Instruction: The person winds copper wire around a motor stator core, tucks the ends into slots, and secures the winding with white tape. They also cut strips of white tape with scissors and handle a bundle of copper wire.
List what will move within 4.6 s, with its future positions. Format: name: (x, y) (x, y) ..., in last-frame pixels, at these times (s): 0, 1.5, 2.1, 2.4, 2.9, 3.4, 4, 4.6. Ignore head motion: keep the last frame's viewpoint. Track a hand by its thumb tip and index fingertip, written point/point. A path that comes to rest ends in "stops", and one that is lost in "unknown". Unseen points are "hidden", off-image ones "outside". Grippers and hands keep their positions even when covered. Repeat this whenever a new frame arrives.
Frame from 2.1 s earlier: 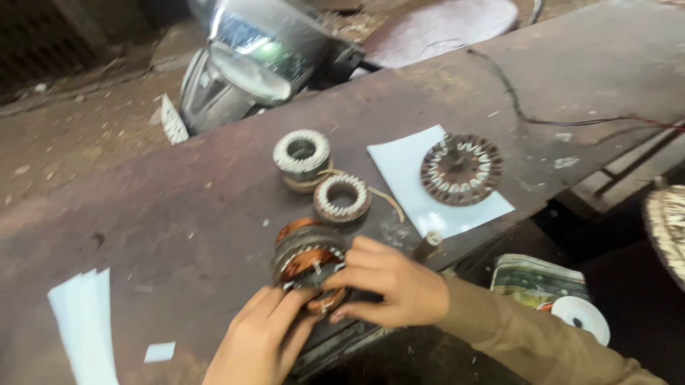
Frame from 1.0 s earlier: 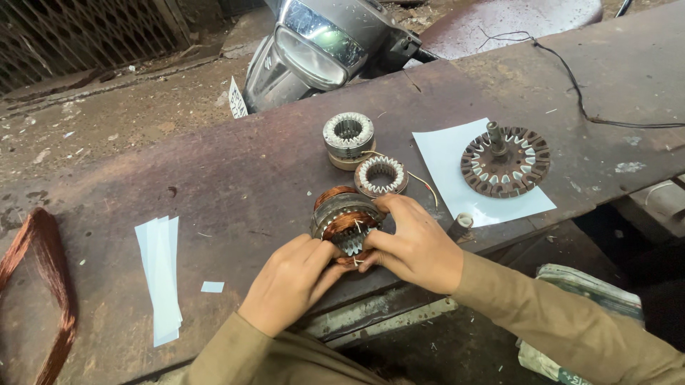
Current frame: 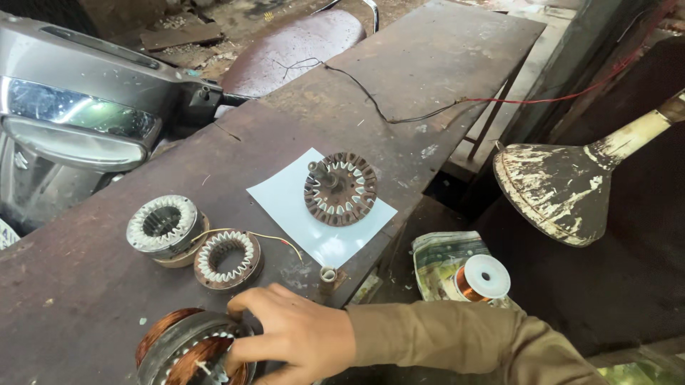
stator core with copper windings: (195, 353) (210, 322) (210, 327) (212, 324) (211, 323) (209, 316) (198, 346) (208, 338)
left hand: (199, 371)/(157, 358) (217, 358)/(153, 299) (230, 365)/(145, 296) (243, 367)/(156, 289) (212, 359)/(146, 292) (209, 373)/(164, 292) (208, 367)/(170, 315) (207, 352)/(190, 303)
right hand: outside/(243, 365) (233, 357)/(177, 276) (242, 353)/(153, 296) (244, 356)/(148, 301) (239, 332)/(174, 278) (248, 334)/(184, 276) outside outside/(221, 374)

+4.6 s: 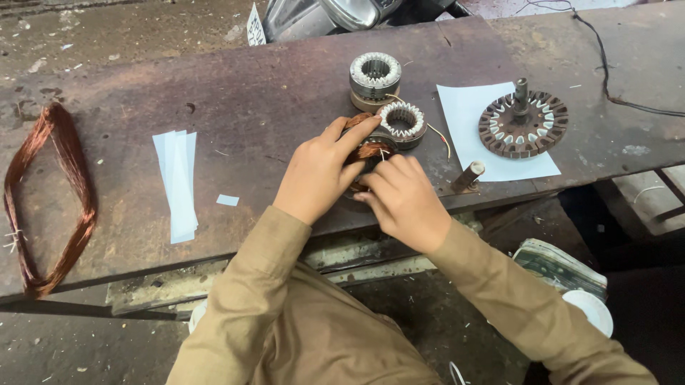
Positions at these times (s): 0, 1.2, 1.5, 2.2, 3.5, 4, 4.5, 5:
stator core with copper windings: (367, 153) (374, 168) (365, 183) (348, 243) (260, 202) stops
left hand: (363, 161)/(378, 115) (381, 165)/(356, 126) (367, 186)/(333, 134) (353, 303)/(279, 223) (280, 267)/(273, 259) (235, 262)/(226, 252) (255, 219)/(257, 214) (249, 210)/(269, 209)
right hand: (360, 198)/(363, 181) (359, 209)/(376, 192) (376, 197)/(380, 190) (398, 234)/(362, 216) (269, 233)/(279, 234) (260, 241)/(275, 223) (285, 211)/(285, 216) (268, 218)/(274, 216)

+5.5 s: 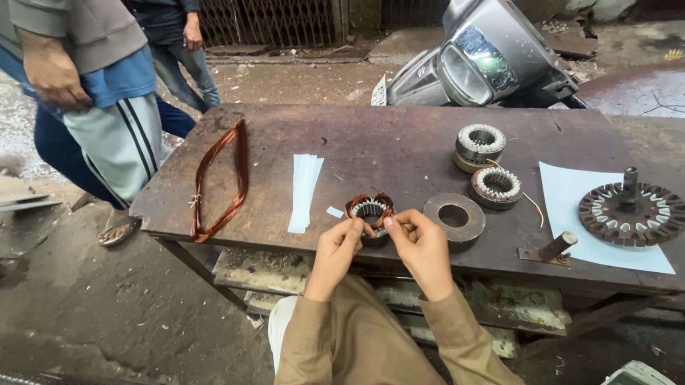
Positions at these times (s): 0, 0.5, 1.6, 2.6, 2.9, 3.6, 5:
left hand: (359, 221)/(374, 232) (360, 221)/(377, 226) (363, 225)/(376, 230) (362, 223)/(374, 226) (361, 225)/(374, 228) (364, 228)/(375, 226) (373, 244)/(375, 235)
right hand: (387, 225)/(387, 228) (379, 241)/(380, 243) (387, 232)/(386, 233) (385, 227)/(390, 229) (383, 226)/(387, 229) (383, 232)/(388, 231) (383, 236)/(379, 229)

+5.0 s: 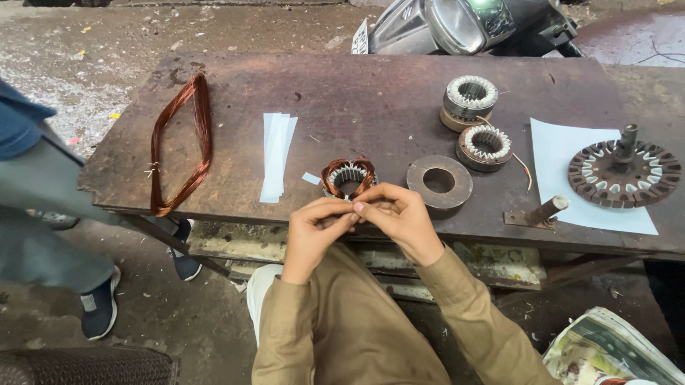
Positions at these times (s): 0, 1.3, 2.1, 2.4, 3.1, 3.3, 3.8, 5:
stator core with copper windings: (349, 182) (338, 172) (361, 197) (349, 193) (333, 191) (335, 192) (341, 194) (331, 184)
left hand: (351, 216)/(354, 206) (415, 328)/(406, 293) (365, 222)/(358, 199) (351, 207)/(347, 185) (311, 196)/(320, 176) (312, 200)/(320, 179) (336, 214)/(332, 187) (322, 201)/(314, 187)
right hand: (363, 208)/(358, 200) (342, 202)/(339, 175) (391, 168)/(368, 185) (379, 164)/(349, 178) (349, 214)/(355, 201) (353, 194)/(355, 183) (375, 173)/(350, 181) (342, 202)/(339, 193)

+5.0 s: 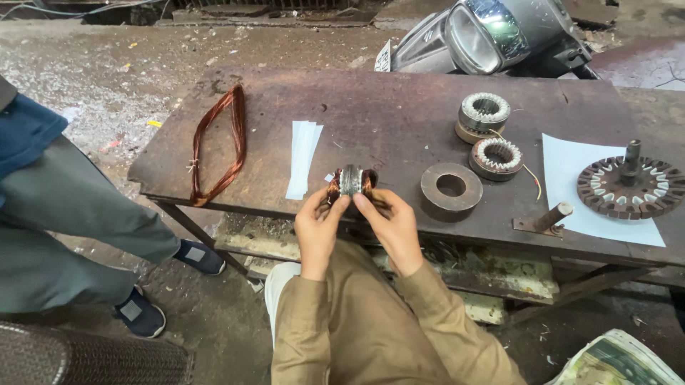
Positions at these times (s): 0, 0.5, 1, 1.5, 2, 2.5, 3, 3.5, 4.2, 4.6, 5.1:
stator core with copper windings: (352, 184) (360, 181) (370, 195) (371, 198) (374, 192) (377, 192) (373, 189) (374, 189) (371, 189) stops
left hand: (343, 200)/(336, 188) (364, 190)/(359, 176) (363, 214)/(360, 201) (370, 228)/(364, 201) (370, 206)/(368, 194) (377, 214)/(380, 189) (361, 194)/(374, 181) (368, 175)/(369, 154) (363, 168)/(368, 164) (365, 173)/(371, 157) (360, 171)/(366, 167)
right hand: (361, 199)/(359, 192) (385, 189)/(390, 178) (380, 214)/(379, 202) (379, 222)/(380, 201) (382, 194)/(383, 191) (385, 186)/(378, 182) (380, 196)/(378, 179) (379, 170)/(381, 154) (392, 167)/(384, 156) (371, 180)/(376, 153) (378, 178)/(380, 171)

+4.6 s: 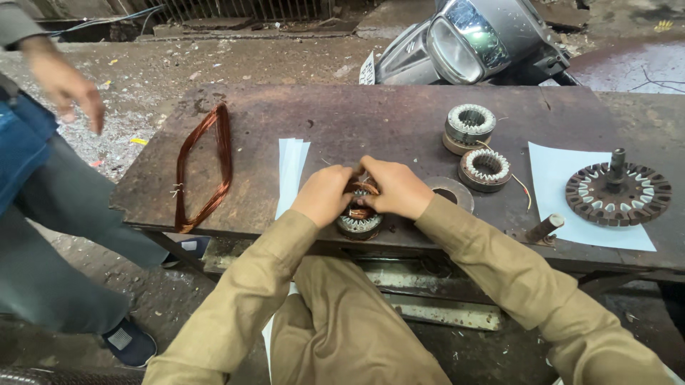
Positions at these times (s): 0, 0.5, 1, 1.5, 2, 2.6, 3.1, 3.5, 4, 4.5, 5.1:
left hand: (351, 193)/(356, 176) (345, 190)/(351, 186) (349, 191)/(361, 184) (361, 193)/(343, 202) (363, 188)/(360, 174) (342, 187)/(347, 181) (351, 188)/(353, 187) (352, 186)/(351, 181) (348, 187)/(350, 185) (354, 176)/(344, 178) (354, 177)/(345, 176)
right hand: (357, 201)/(361, 173) (364, 197)/(365, 190) (365, 197)/(376, 193) (351, 163)/(353, 161) (385, 215)/(389, 212) (367, 195)/(363, 182) (371, 195)/(366, 187) (366, 193)/(365, 182) (366, 194)/(367, 182) (363, 183)/(367, 154) (365, 186)/(368, 156)

